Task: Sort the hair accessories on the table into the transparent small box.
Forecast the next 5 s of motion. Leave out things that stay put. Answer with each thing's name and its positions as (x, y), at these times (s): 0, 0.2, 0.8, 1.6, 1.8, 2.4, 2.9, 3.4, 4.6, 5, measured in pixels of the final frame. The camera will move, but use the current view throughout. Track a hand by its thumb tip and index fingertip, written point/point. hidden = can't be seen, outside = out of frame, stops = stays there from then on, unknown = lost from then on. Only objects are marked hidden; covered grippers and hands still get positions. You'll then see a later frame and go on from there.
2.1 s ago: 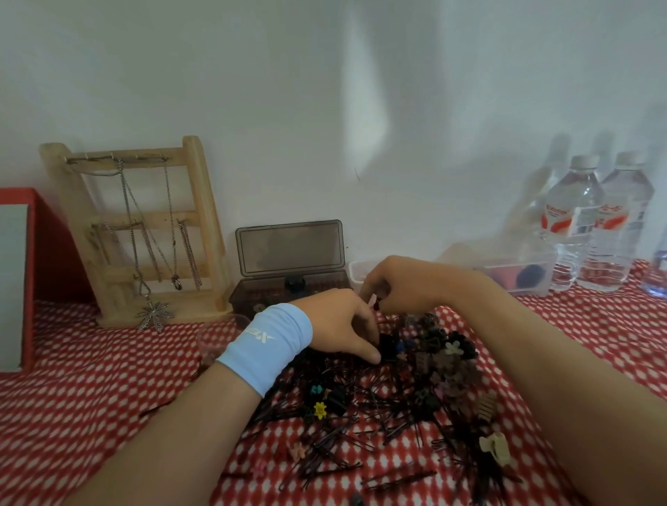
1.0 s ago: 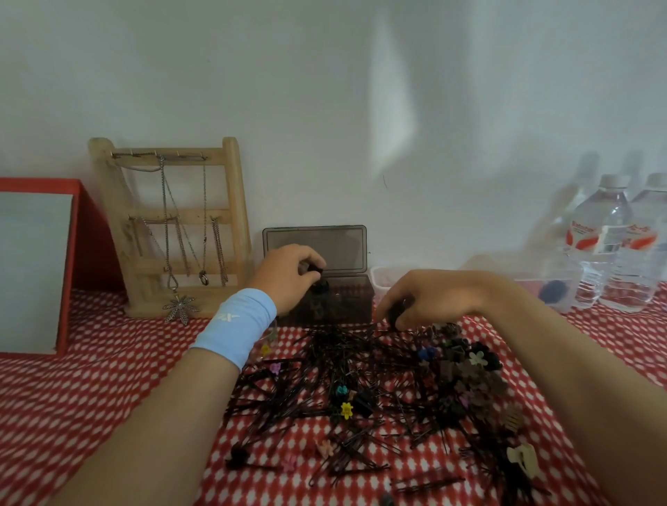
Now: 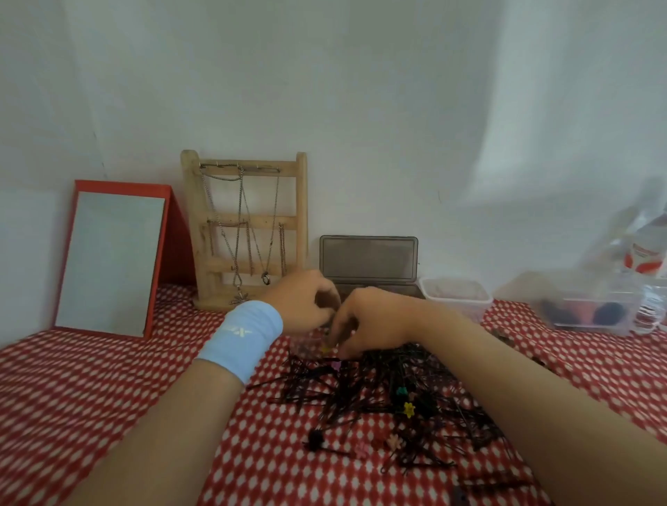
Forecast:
small round transparent box: (313, 342) (320, 346) (329, 317) (420, 346) (412, 342) stops
small purple flower clip: (336, 364) hidden hidden (412, 334) stops
left hand: (336, 309)/(342, 310) (332, 333)/(334, 328) (347, 324)/(328, 296) (417, 343)/(412, 326) (410, 389)/(415, 382) (404, 301)/(409, 291) (397, 337)/(406, 337) (405, 388)/(408, 387) (409, 420)/(396, 408) (402, 444)/(403, 432)
right hand: (335, 353)/(325, 345) (333, 367)/(326, 362) (345, 302)/(340, 288) (420, 328)/(419, 328) (417, 401)/(413, 389) (405, 293)/(400, 287) (408, 298)/(402, 299) (416, 359)/(440, 362) (415, 402)/(401, 395) (410, 408)/(398, 403)

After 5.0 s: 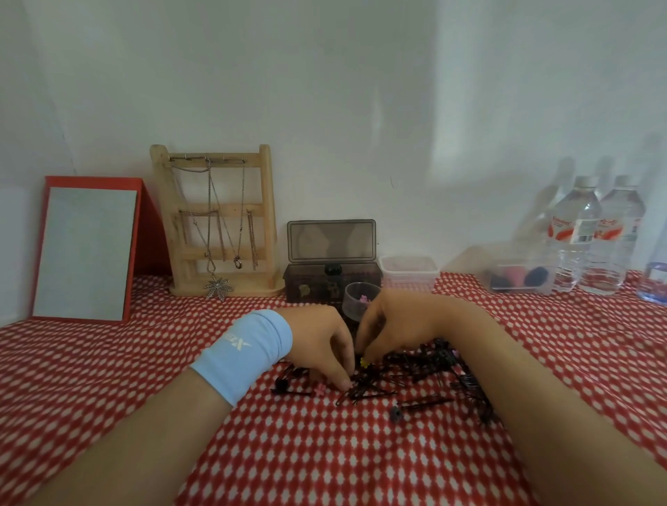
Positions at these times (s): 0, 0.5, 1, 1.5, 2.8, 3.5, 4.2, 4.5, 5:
small round transparent box: (361, 300) (361, 300) (361, 300) (332, 308) (323, 318) (323, 318) (302, 320) (310, 321) (381, 295)
small yellow flower clip: (364, 362) (361, 327) (372, 311) hidden hidden hidden hidden hidden hidden
left hand: (354, 381)/(356, 373) (347, 309)/(342, 307) (351, 280)/(356, 272) (336, 315)/(328, 275) (319, 363)/(325, 359) (308, 287)/(318, 278) (317, 337)/(312, 281) (320, 334)/(317, 277) (378, 319)/(379, 269)
right hand: (361, 355)/(352, 352) (365, 325)/(361, 323) (374, 282)/(369, 273) (357, 293)/(345, 281) (339, 361)/(328, 356) (324, 293)/(318, 281) (312, 386)/(305, 380) (316, 301)/(318, 300) (382, 283)/(373, 285)

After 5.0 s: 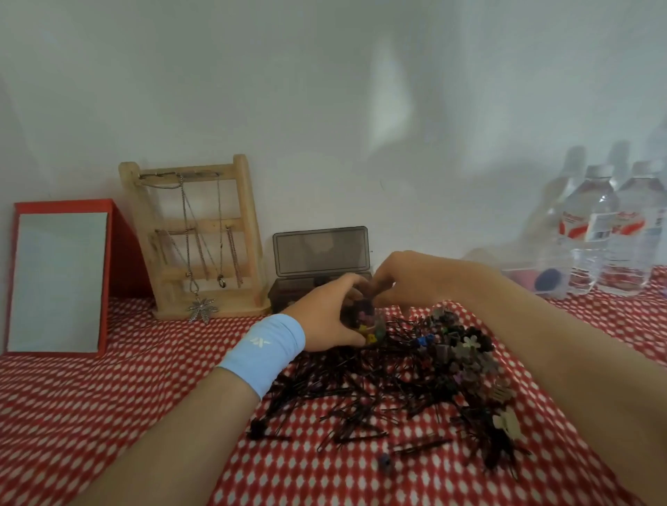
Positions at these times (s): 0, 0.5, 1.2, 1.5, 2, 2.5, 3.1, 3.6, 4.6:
small round transparent box: (363, 323) (365, 319) (370, 313) (372, 310) (372, 310) (372, 310) (372, 310) (372, 310) hidden
left hand: (369, 341)/(370, 283) (421, 321)/(426, 322) (427, 326)/(435, 319) (397, 295)/(400, 292) (372, 290)/(377, 285) (425, 340)/(436, 339) (429, 347)/(433, 343) (376, 304)/(377, 303) (421, 319)/(428, 316)
right hand: (372, 300)/(364, 302) (426, 336)/(416, 330) (423, 306)/(410, 309) (411, 293)/(404, 299) (407, 293)/(407, 294) (439, 329)/(444, 320) (441, 337)/(434, 330) (426, 324)/(425, 326) (429, 346)/(421, 340)

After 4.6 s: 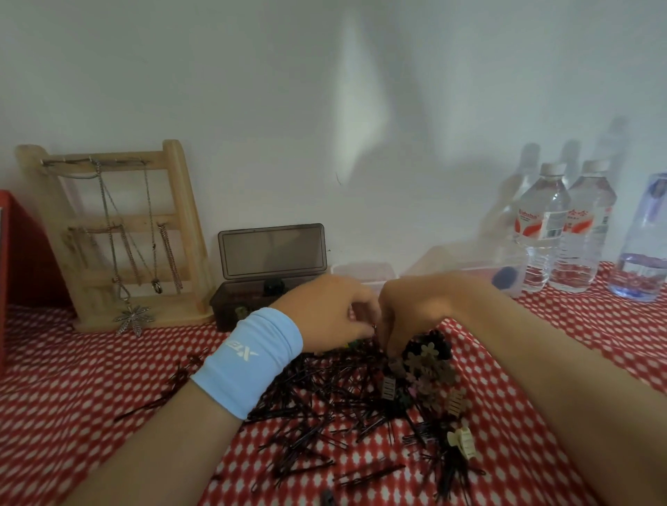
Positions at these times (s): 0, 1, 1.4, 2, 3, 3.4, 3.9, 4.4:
small round transparent box: hidden (348, 341) (332, 330) hidden (336, 315) stops
bunch of dark claw clips: hidden hidden hidden hidden hidden hidden (374, 344) (395, 349)
left hand: (375, 326)/(382, 323) (345, 330)/(357, 334) (330, 304)/(337, 303) (371, 364)/(373, 358) (331, 310)/(337, 299) (358, 319)/(367, 310) (386, 348)/(395, 341) (407, 367)/(410, 352)
right hand: (384, 354)/(376, 347) (366, 366)/(360, 356) (356, 320)/(353, 320) (367, 332)/(360, 335) (350, 322)/(361, 323) (375, 324)/(371, 325) (403, 354)/(394, 348) (440, 355)/(422, 341)

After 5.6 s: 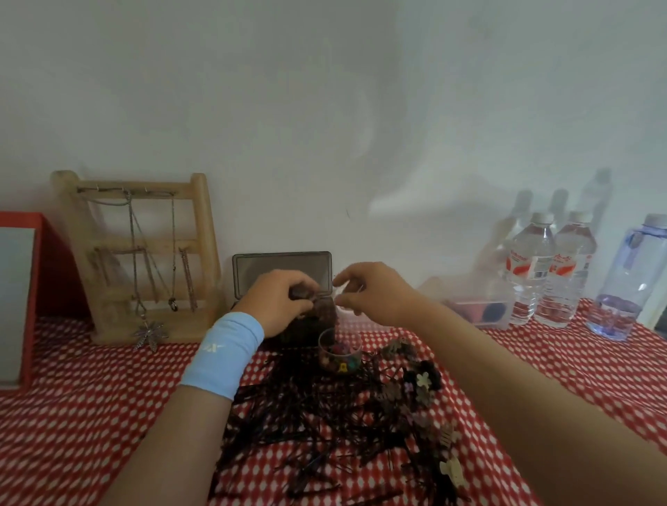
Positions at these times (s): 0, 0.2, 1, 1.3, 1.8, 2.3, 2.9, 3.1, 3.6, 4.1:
bunch of brown claw clips: hidden hidden hidden (390, 339) (389, 326) (389, 341) (338, 298) (298, 282) (275, 295) hidden
left hand: (313, 302)/(322, 291) (299, 302)/(309, 284) (398, 329)/(395, 329) (399, 346)/(390, 340) (398, 332)/(403, 325) (391, 345)/(399, 342) (346, 309)/(349, 301) (309, 291)/(312, 283) (286, 301)/(293, 294) (257, 312)/(261, 308)
right hand: (336, 297)/(334, 287) (305, 290)/(305, 265) (411, 328)/(392, 323) (415, 336)/(384, 333) (419, 327)/(407, 334) (417, 334)/(404, 333) (396, 343)/(391, 344) (361, 310)/(354, 308) (300, 296)/(290, 288) (290, 312)/(277, 309)

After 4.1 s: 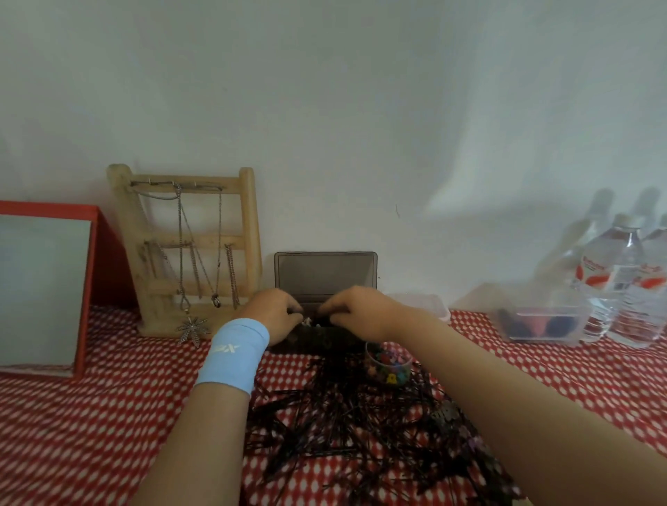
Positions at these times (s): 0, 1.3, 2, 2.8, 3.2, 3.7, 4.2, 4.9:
black claw clip: hidden (505, 395) (507, 378) hidden hidden hidden hidden hidden
beige flower claw clip: hidden hidden (471, 383) hidden hidden (349, 290) hidden hidden
left hand: (300, 313)/(303, 308) (495, 397)/(489, 380) (470, 375)/(469, 379) (461, 411)/(450, 393) (450, 397)/(451, 397) (364, 298)/(362, 292) (312, 293)/(313, 288) (243, 505)/(242, 491)
right hand: (334, 315)/(320, 311) (508, 405)/(485, 387) (507, 393)/(473, 378) (474, 426)/(466, 417) (472, 392)/(470, 397) (386, 309)/(377, 307) (338, 296)/(330, 284) (281, 432)/(278, 434)

